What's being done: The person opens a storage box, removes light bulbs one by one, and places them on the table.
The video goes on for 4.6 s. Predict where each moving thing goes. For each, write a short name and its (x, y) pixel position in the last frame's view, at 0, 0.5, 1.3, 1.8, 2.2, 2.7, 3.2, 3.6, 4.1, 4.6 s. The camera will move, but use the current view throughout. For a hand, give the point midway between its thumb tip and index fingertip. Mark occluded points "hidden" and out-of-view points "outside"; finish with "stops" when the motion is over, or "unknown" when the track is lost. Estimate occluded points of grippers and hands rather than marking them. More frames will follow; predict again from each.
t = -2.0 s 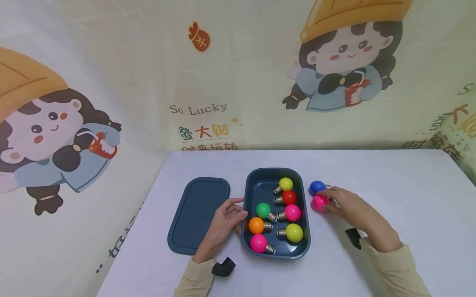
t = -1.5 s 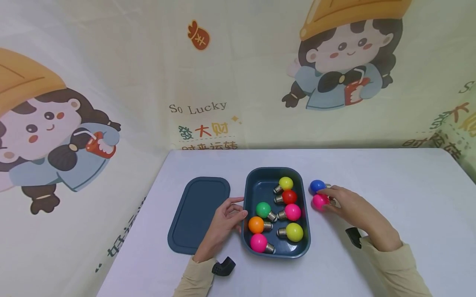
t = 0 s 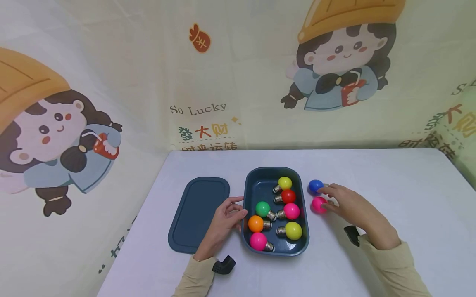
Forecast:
right hand: (323, 205) (321, 204) (297, 203) (277, 204) (266, 208) (260, 212) (258, 213) (259, 213) (258, 211) (266, 212)

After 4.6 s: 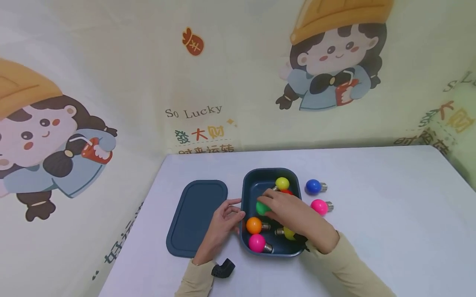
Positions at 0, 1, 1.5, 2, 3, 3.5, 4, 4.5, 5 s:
green light bulb: (263, 207) (283, 199) (295, 195) (308, 192) (316, 191) (316, 192) (316, 194) stops
right hand: (263, 213) (281, 204) (295, 201) (308, 198) (317, 198) stops

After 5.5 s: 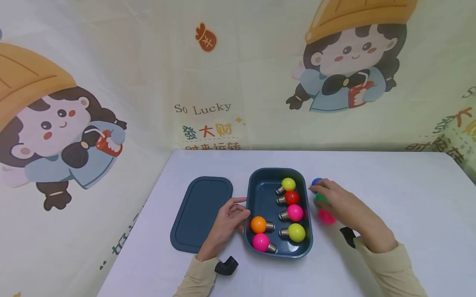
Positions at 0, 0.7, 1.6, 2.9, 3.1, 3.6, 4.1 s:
right hand: (315, 201) (297, 205) (272, 215) (256, 226) stops

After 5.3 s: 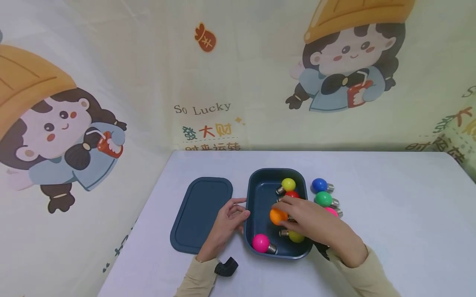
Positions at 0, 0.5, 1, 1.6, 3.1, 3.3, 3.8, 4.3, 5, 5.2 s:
orange light bulb: (279, 216) (291, 214) (309, 215) (325, 220) (329, 231) (329, 233) (335, 242) stops
right hand: (277, 221) (292, 221) (310, 222) (323, 228) (332, 237) (332, 236) (329, 238) (316, 233) (288, 237) (280, 239)

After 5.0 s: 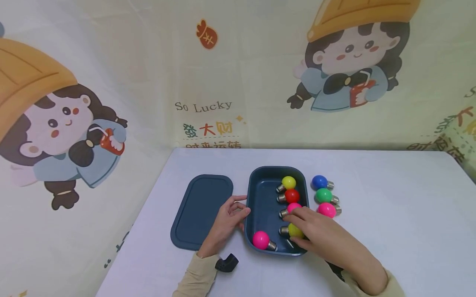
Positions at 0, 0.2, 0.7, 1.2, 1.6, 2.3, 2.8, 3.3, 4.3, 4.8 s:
pink light bulb: (263, 241) (263, 241) (263, 241) (263, 241) (261, 240) (261, 239) (260, 238) (261, 237) (276, 229) (296, 220)
right hand: (289, 236) (281, 238) (269, 240) (265, 243) (264, 244) (262, 243) (262, 242) (264, 240) (281, 234) (301, 225)

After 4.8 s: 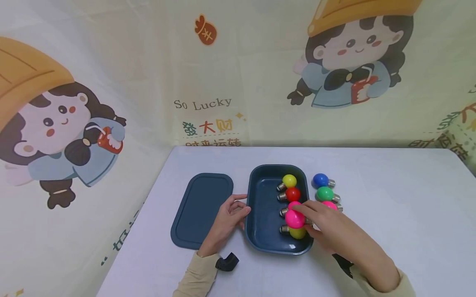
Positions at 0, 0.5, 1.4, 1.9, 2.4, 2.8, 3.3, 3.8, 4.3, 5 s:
pink light bulb: (296, 219) (309, 217) (329, 218) (334, 223) stops
right hand: (301, 224) (313, 224) (332, 226) (338, 230) (339, 232) (339, 233) (340, 232) (330, 228) (311, 226) (295, 235)

